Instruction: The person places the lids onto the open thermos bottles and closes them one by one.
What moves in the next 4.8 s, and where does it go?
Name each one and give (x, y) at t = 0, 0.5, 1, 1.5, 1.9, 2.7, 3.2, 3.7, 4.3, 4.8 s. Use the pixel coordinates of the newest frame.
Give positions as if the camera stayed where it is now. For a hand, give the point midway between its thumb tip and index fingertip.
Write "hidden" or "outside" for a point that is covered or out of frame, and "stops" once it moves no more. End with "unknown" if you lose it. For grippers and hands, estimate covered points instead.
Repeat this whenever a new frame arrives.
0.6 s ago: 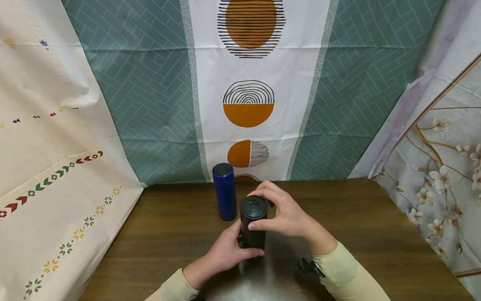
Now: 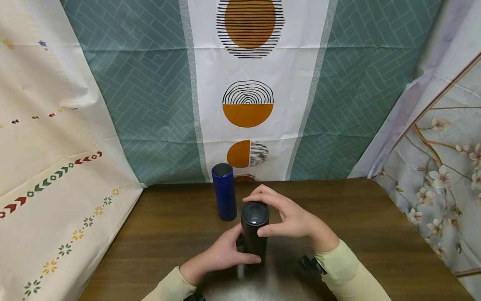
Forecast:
left hand: (257, 242) (258, 244) (259, 241) (258, 235) (258, 234) (258, 245) (258, 243) (258, 236) (256, 232) (258, 236)

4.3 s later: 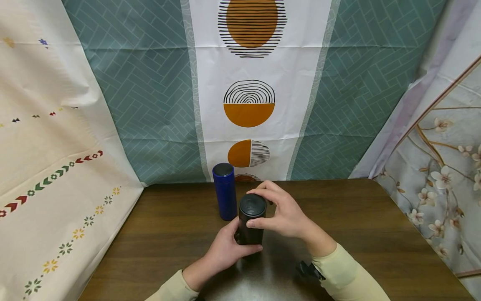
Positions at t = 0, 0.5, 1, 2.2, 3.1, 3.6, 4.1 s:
black thermos lid: (253, 206) (254, 210) (257, 215) (254, 211) (252, 207) stops
left hand: (257, 232) (259, 236) (260, 244) (259, 238) (257, 231) stops
right hand: (244, 210) (246, 214) (249, 219) (247, 217) (244, 211) (243, 209) (241, 208)

